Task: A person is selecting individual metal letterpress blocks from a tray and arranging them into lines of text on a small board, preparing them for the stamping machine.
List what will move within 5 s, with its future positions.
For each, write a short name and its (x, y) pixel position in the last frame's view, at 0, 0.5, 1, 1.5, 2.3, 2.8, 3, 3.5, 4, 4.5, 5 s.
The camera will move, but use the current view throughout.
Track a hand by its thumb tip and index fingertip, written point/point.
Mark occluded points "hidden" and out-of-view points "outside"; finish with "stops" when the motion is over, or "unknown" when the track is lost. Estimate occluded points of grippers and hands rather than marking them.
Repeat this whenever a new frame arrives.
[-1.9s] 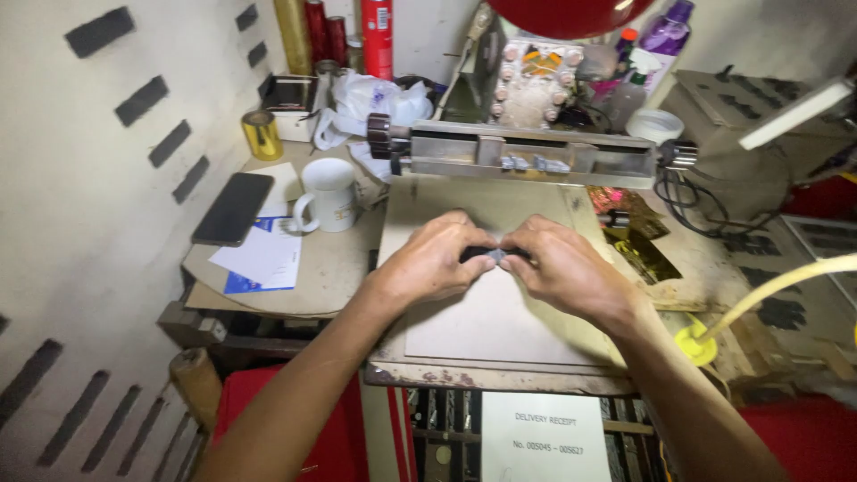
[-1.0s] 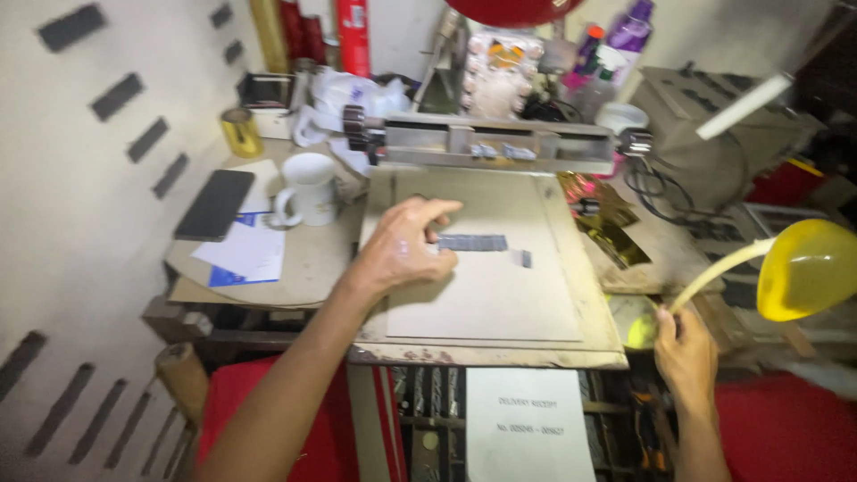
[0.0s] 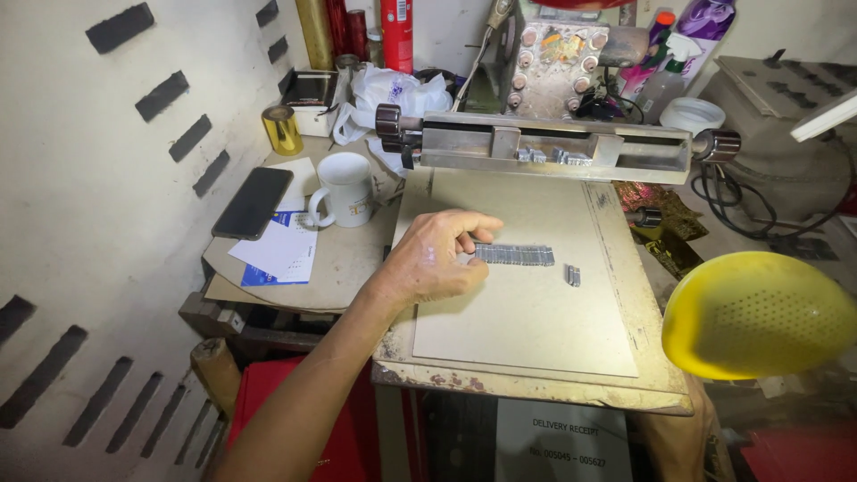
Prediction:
yellow gooseneck lamp: (758, 316) (755, 306) (751, 292) stops
left hand: (476, 264)/(500, 224) (469, 260)/(495, 223) (470, 260)/(497, 226) (463, 237)/(490, 223) (468, 249)/(502, 231) (474, 252)/(510, 231) (476, 255)/(511, 230) (479, 268)/(501, 230) (503, 270)/(516, 234) (503, 270)/(531, 224) (499, 267)/(526, 233)

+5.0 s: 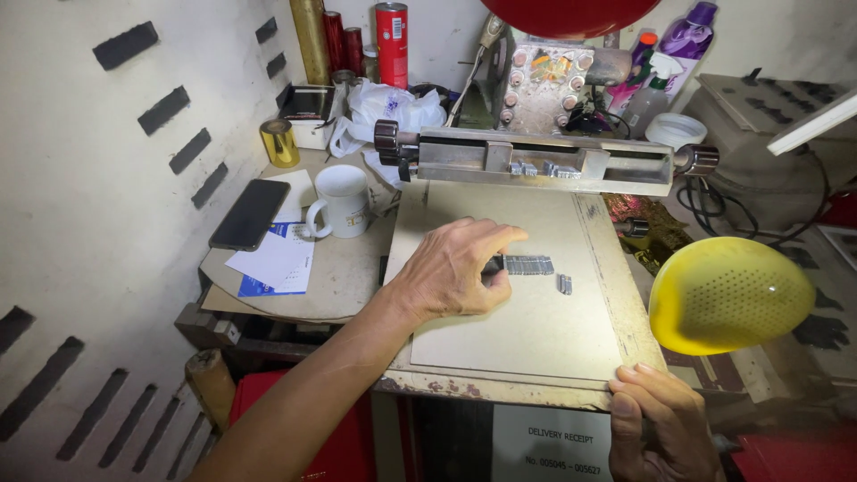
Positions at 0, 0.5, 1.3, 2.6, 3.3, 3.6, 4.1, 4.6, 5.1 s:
small metal type piece: (493, 266) (442, 251) (470, 280) stops
left hand: (494, 274)/(520, 240) (441, 263)/(451, 233) (476, 279)/(486, 235) (466, 282)/(481, 246) (470, 276)/(466, 288) (478, 269)/(481, 277) (462, 284)/(483, 253) (463, 261)/(483, 256) (481, 285)/(488, 271)
right hand: (624, 395)/(614, 386) (617, 391)/(609, 380) (619, 392)/(608, 382) (619, 392)/(608, 379) (604, 370)/(599, 364) (584, 356)/(594, 336) (580, 362)/(585, 348) (611, 362)/(607, 356) (606, 358)/(604, 352)

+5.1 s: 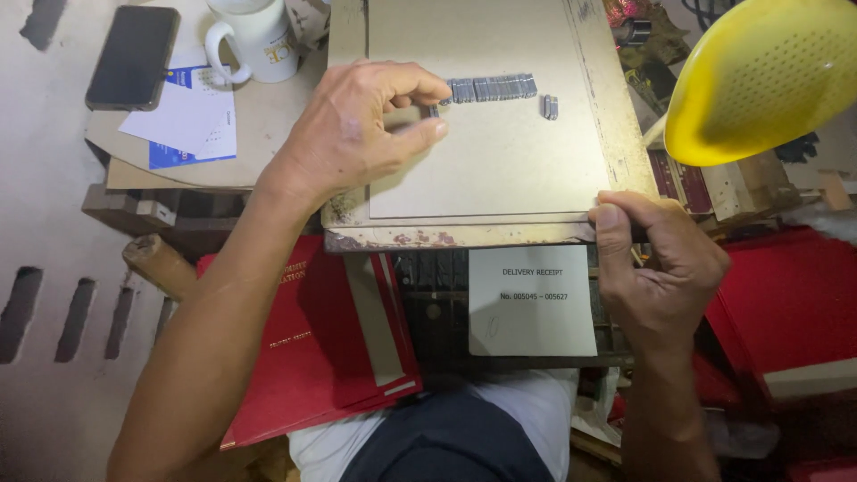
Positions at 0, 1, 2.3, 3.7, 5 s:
thin dark metal type piece: hidden hidden (455, 95) outside outside
left hand: (441, 123)/(449, 101) (496, 122)/(513, 97) (479, 110)/(489, 73) (496, 131)/(504, 26) (480, 130)/(500, 44)
right hand: (606, 203)/(602, 196) (591, 135)/(592, 99) outside outside outside

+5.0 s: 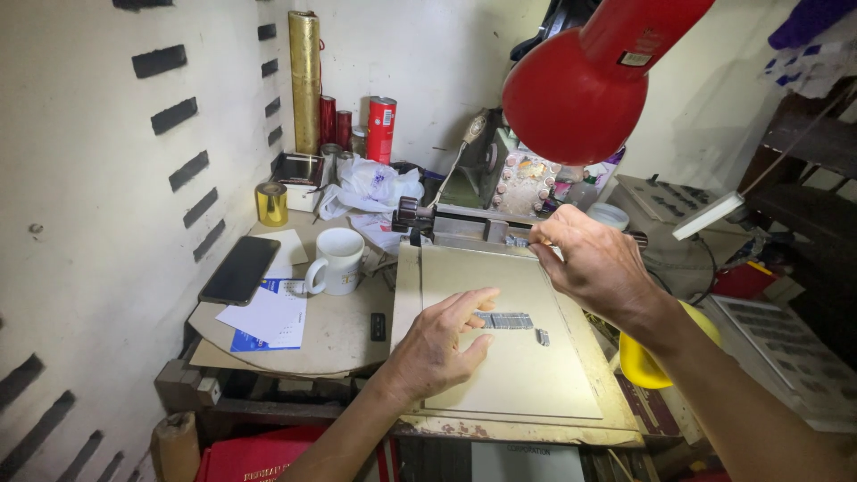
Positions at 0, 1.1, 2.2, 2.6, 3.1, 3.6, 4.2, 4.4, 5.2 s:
left hand: (487, 338)/(498, 292) (478, 326)/(479, 297) (470, 328)/(484, 287) (467, 325)/(484, 289) (466, 324)/(485, 290) (473, 322)/(485, 290) (461, 317)/(481, 289) (462, 320)/(482, 292) (482, 323)/(487, 301)
right hand: (535, 246)/(539, 244) (583, 402)/(576, 409) (583, 388)/(578, 382) (582, 383)/(576, 381) (581, 379)/(577, 374) (581, 380)/(577, 375) (580, 382)/(579, 378) (581, 382)/(579, 382) (575, 366)/(573, 369)

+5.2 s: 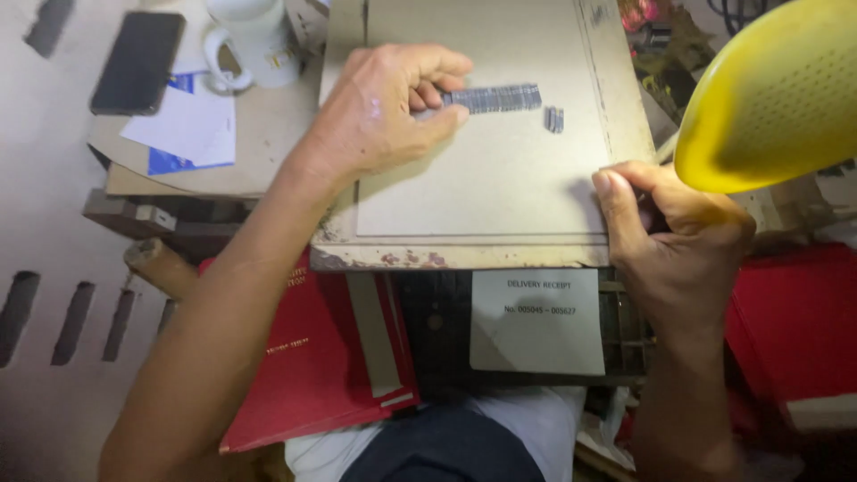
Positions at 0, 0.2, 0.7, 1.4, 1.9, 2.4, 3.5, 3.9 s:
metal letter block: hidden hidden hidden hidden (448, 88) (459, 97) (501, 62) outside
left hand: (461, 105)/(472, 64) (457, 102)/(473, 70) (438, 94)/(471, 40) (451, 104)/(478, 55) (467, 109)/(485, 65) (466, 106)/(499, 58) (486, 71)/(506, 42) (485, 56)/(492, 22)
right hand: (609, 165)/(606, 169) (607, 164)/(604, 173) (610, 165)/(608, 167) (610, 177)/(610, 175) (610, 182)/(606, 179) (603, 180)/(596, 185) (517, 79)/(504, 50) outside

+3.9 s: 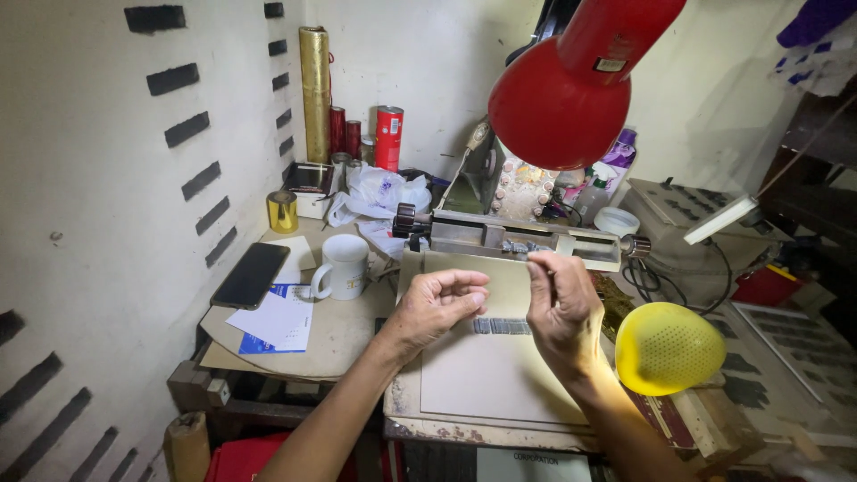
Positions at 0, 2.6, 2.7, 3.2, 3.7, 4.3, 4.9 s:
left hand: (484, 298)/(486, 281) (473, 300)/(475, 299) (470, 300)/(472, 299) (474, 301)/(485, 299) (479, 324)/(493, 315) (476, 329)/(488, 321) (472, 322)/(482, 319)

